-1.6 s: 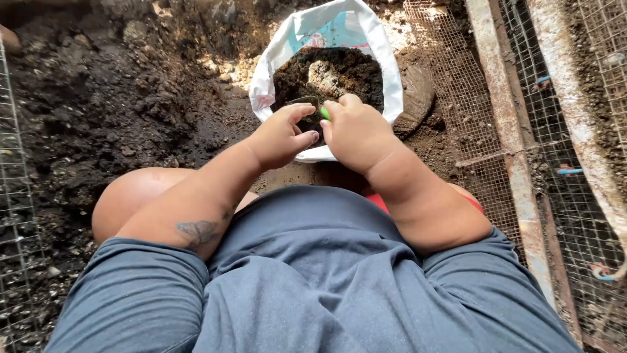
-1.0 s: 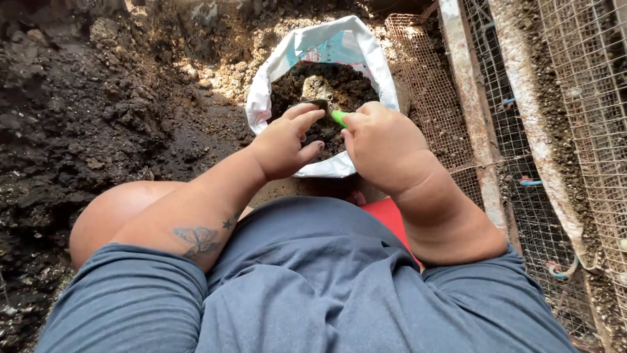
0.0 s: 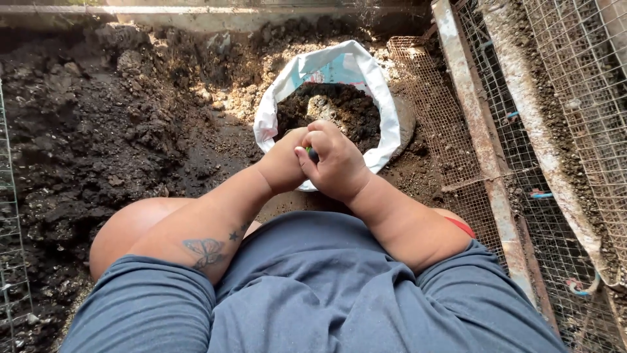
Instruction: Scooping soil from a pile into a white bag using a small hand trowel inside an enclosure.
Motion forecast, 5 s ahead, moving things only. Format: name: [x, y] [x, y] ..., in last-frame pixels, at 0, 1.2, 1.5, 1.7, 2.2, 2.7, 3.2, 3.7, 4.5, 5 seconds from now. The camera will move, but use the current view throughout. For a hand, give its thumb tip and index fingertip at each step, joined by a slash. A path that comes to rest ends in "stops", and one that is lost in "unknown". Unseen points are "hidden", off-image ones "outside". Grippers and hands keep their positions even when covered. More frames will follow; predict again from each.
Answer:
green hand trowel: [309, 150] [312, 130] [321, 128] [334, 98] [338, 97] [342, 103] [322, 117] [338, 131] [349, 128] [365, 115]
left hand: [323, 152]/[340, 125] [302, 142]/[307, 114] [307, 134]/[307, 108] [300, 123]/[300, 101] [303, 132]/[302, 106] [304, 139]/[303, 112] [305, 138]/[304, 111] [306, 140]/[304, 113] [309, 142]/[306, 116] [310, 145]/[308, 119]
right hand: [296, 150]/[307, 144] [307, 133]/[315, 127] [320, 124]/[325, 123] [350, 104]/[359, 104] [349, 113]/[355, 115] [351, 122]/[359, 121] [332, 140]/[334, 134] [351, 140]/[355, 136] [366, 143]/[370, 143] [377, 132]/[384, 135]

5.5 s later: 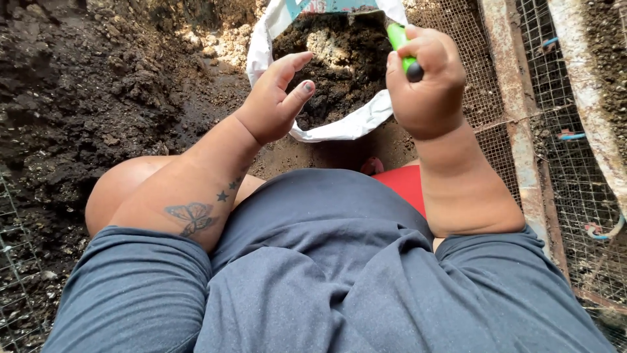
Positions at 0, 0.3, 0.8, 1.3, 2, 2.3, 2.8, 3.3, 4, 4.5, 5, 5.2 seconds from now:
green hand trowel: [388, 24] [375, 42] [374, 44] [368, 63] [380, 41] [375, 51] [362, 70] [351, 72] [331, 110] [325, 101] [318, 90] [318, 88]
left hand: [312, 83]/[310, 54] [314, 83]/[311, 54] [313, 85]/[311, 55] [317, 84]/[316, 55] [317, 83]/[312, 53] [316, 84]/[312, 52] [316, 96]/[313, 64] [315, 109]/[313, 75] [334, 129]/[334, 72] [325, 117]/[330, 74] [275, 77]/[273, 49] [272, 67]/[277, 44]
right hand: [394, 51]/[405, 54] [377, 66]/[383, 68] [378, 66]/[384, 67] [378, 72]/[380, 70] [398, 54]/[405, 56] [390, 59]/[398, 58] [367, 85]/[377, 89] [356, 95]/[364, 98] [314, 112]/[325, 102] [306, 123]/[319, 115] [310, 124]/[314, 117] [304, 124]/[311, 117]

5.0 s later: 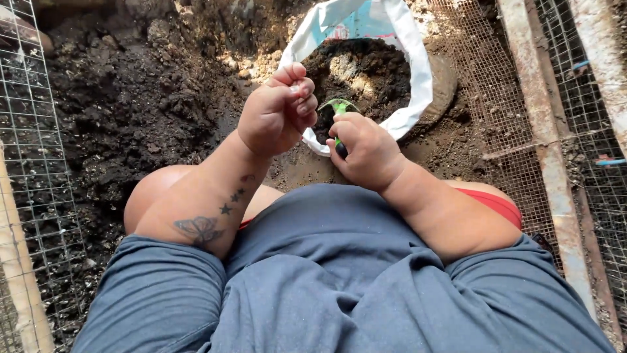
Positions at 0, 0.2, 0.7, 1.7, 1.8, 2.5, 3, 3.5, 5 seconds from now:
green hand trowel: [339, 111] [339, 109] [337, 112] [338, 108] [338, 108] [341, 94] [340, 102] [339, 96] [388, 111]
left hand: [301, 98]/[300, 74] [299, 90]/[304, 70] [316, 102]/[322, 93] [345, 183]/[356, 104] [347, 179]/[356, 105] [353, 179]/[359, 107] [350, 181]/[355, 112] [347, 184]/[354, 115] [340, 166]/[339, 137]
right hand: [330, 141]/[334, 135] [325, 141]/[331, 134] [323, 143]/[329, 136] [331, 152]/[338, 149] [330, 151]/[338, 149] [330, 148]/[336, 147] [328, 150]/[335, 148] [326, 151]/[335, 151] [423, 141]/[416, 130]

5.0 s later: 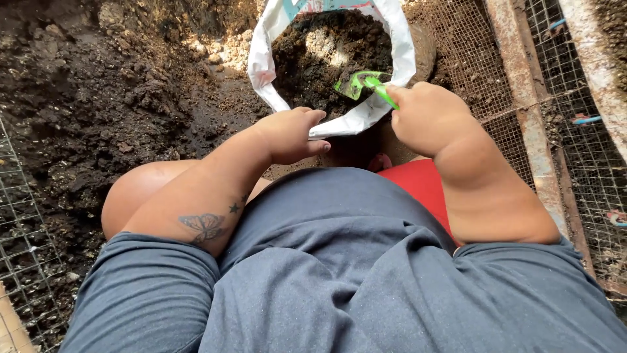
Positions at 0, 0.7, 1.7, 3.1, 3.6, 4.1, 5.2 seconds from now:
green hand trowel: [370, 82] [373, 82] [347, 63] [371, 72] [361, 83] [371, 67] [362, 56]
right hand: [409, 112]/[400, 101] [404, 101]/[393, 89] [374, 100]/[372, 74] [404, 111]/[397, 80] [382, 111]/[382, 95] [390, 104]/[393, 89] [383, 106]/[386, 78]

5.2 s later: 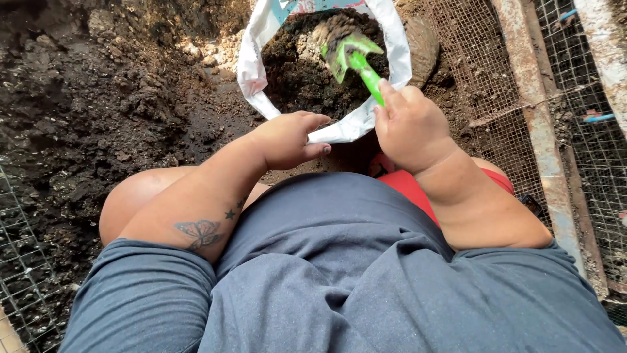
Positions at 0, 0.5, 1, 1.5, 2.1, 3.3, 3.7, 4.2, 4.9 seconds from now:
green hand trowel: [355, 59] [359, 77] [320, 70] [307, 56] [361, 80] [347, 70] [348, 83] [338, 99] [334, 98]
left hand: [327, 146]/[326, 119] [326, 149]/[324, 121] [322, 154]/[321, 126] [322, 155]/[321, 128] [322, 154]/[319, 127] [332, 140]/[334, 131] [329, 144]/[331, 132] [313, 138]/[319, 128] [298, 126]/[312, 118]
right hand: [378, 110]/[381, 82] [394, 118]/[388, 102] [354, 110]/[352, 87] [332, 90]/[334, 70] [391, 107]/[384, 93] [374, 111]/[368, 103] [368, 117]/[360, 125] [346, 139]/[349, 138] [344, 133]/[347, 138]

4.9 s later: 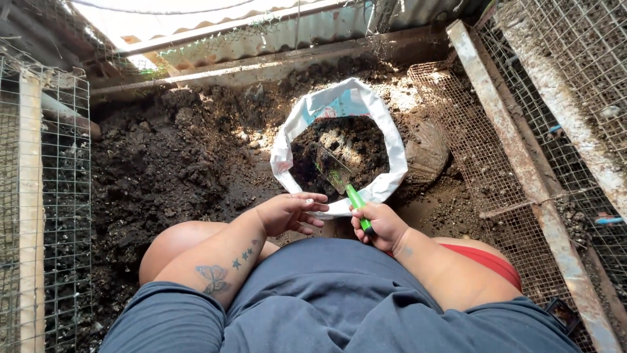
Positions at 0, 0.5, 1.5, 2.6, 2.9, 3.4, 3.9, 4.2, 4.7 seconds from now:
green hand trowel: [345, 183] [343, 181] [361, 171] [362, 186] [365, 184] [351, 181] [356, 185] [410, 150] [368, 181]
left hand: [312, 203]/[326, 198] [313, 207]/[326, 201] [313, 209]/[324, 202] [315, 217]/[327, 211] [314, 216]/[326, 209] [316, 218]/[326, 211] stops
right hand: [352, 214]/[355, 218] [351, 213]/[353, 215] [369, 217]/[372, 212] [365, 228]/[367, 229] [365, 223]/[367, 217] [366, 217]/[372, 203] [368, 227]/[372, 215] [409, 205]/[420, 183] [383, 215]/[393, 207]

